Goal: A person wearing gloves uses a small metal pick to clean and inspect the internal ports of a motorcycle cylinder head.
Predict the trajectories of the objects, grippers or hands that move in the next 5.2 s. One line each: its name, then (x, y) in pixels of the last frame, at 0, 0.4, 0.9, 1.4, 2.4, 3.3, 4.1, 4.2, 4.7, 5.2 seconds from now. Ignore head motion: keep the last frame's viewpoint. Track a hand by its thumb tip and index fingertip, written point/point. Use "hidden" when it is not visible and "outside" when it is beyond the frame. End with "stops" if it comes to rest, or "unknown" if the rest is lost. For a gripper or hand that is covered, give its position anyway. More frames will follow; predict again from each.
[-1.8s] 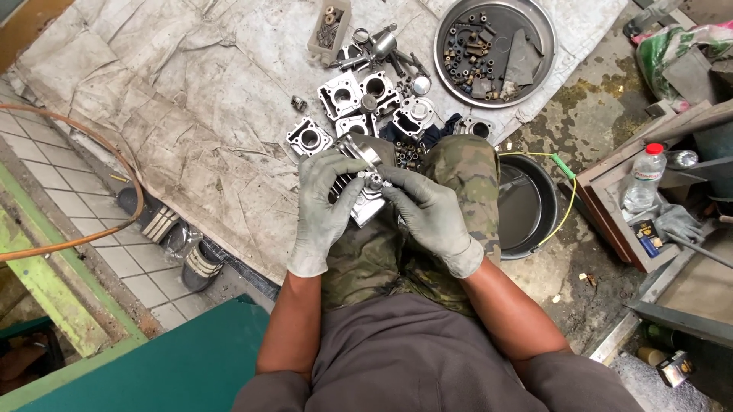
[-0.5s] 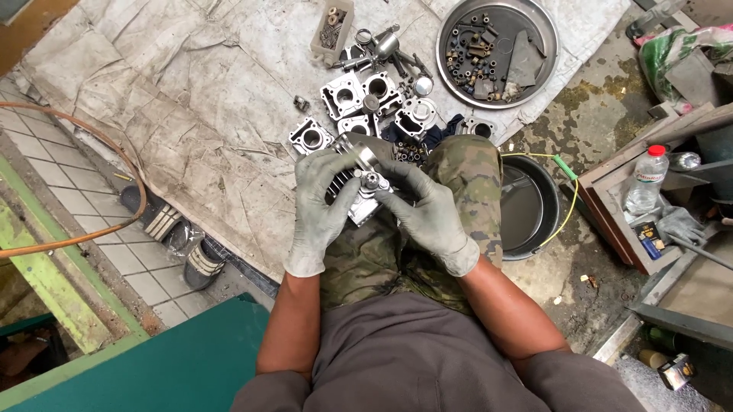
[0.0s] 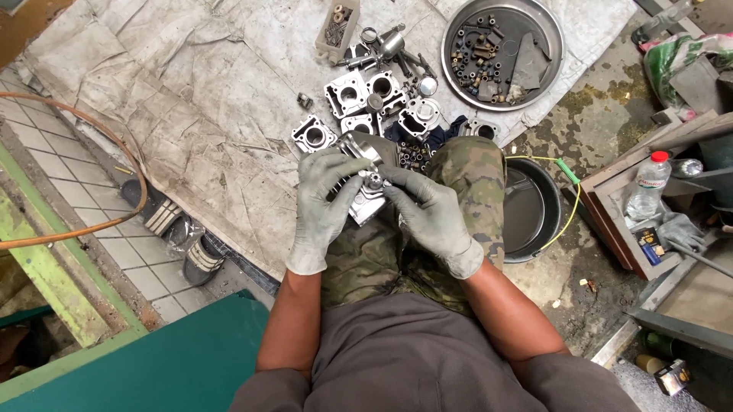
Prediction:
left hand: (359, 181)/(362, 162) (358, 182)/(357, 155) (358, 180)/(363, 163) (355, 182)/(363, 164) (352, 181)/(357, 160) (352, 179)/(358, 164) (344, 180)/(350, 165) stops

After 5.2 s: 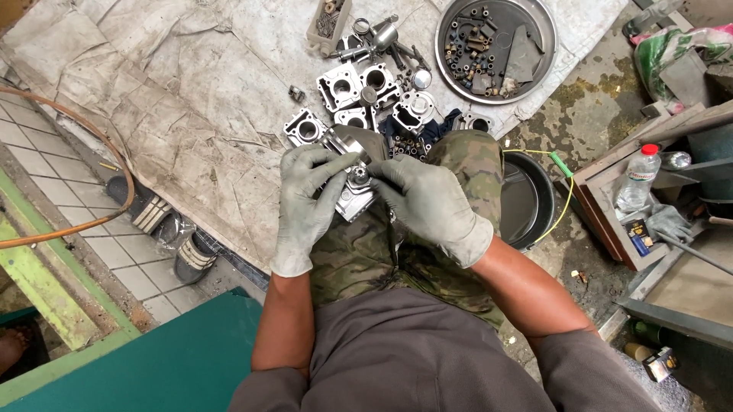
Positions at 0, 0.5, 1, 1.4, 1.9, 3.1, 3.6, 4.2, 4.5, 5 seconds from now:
right hand: (373, 184)/(372, 177) (375, 185)/(376, 172) (374, 187)/(372, 170) (372, 186)/(374, 172) (374, 185)/(374, 174) (370, 185)/(372, 174) (372, 185)/(374, 172) (373, 183)/(374, 171) (374, 186)/(375, 171) (381, 173)/(376, 161)

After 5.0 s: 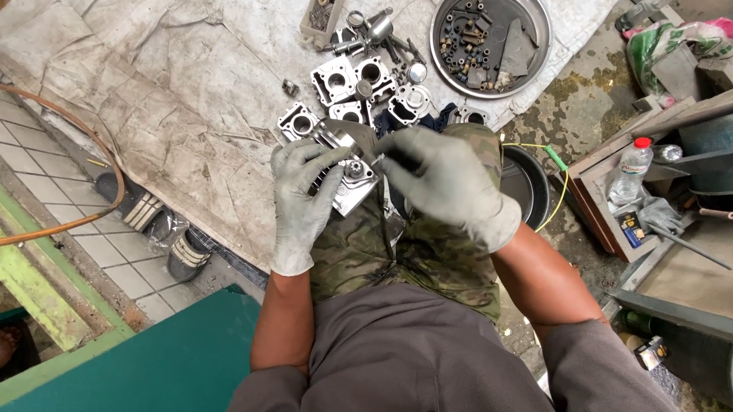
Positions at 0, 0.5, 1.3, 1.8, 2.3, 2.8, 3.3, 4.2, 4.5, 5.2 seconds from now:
finned silver cylinder head: (340, 173) (311, 176) (287, 174) (293, 174) (304, 173) (304, 173) (306, 173) (312, 172) stops
left hand: (340, 168)/(342, 151) (307, 174)/(307, 156) (280, 176)/(278, 157) (284, 173)/(286, 153) (302, 169)/(307, 148) (303, 171)/(311, 151) (303, 172)/(310, 153) (307, 171)/(306, 140) (312, 176)/(314, 152) (313, 172)/(317, 151)
right hand: (381, 165)/(376, 153) (360, 134)/(363, 137) (385, 186)/(386, 186) (360, 171)/(356, 159) (318, 184)/(322, 164) (314, 189)/(321, 167) (321, 181)/(321, 160) (327, 187)/(326, 160) (328, 184)/(327, 163) (333, 182)/(328, 161)

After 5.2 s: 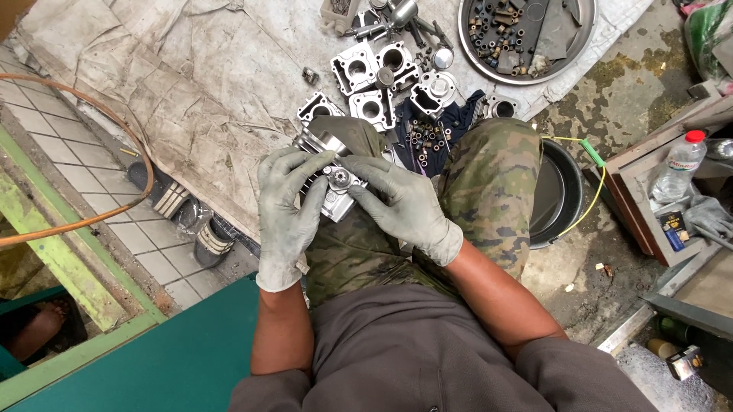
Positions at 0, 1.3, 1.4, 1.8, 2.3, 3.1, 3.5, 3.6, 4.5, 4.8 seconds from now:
right hand: (345, 188)/(340, 167) (334, 195)/(336, 162) (334, 191)/(336, 162) (344, 177)/(341, 156) (362, 188)/(359, 176) (348, 187)/(350, 168) (347, 190)/(348, 168) stops

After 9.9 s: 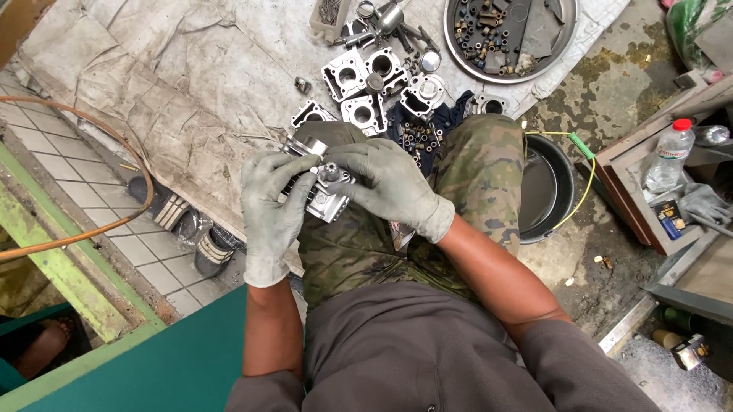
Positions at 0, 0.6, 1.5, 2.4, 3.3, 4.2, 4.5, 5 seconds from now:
left hand: (314, 175)/(312, 158) (320, 174)/(315, 159) (312, 176)/(305, 159) (301, 168)/(297, 162) (299, 169)/(302, 162) (339, 190)/(318, 160) stops
right hand: (325, 190)/(325, 160) (327, 190)/(330, 162) (325, 191)/(324, 168) (306, 180)/(302, 160) (309, 160)/(309, 159) (399, 132)/(401, 135) (404, 137)/(408, 140) (403, 131)/(407, 132)

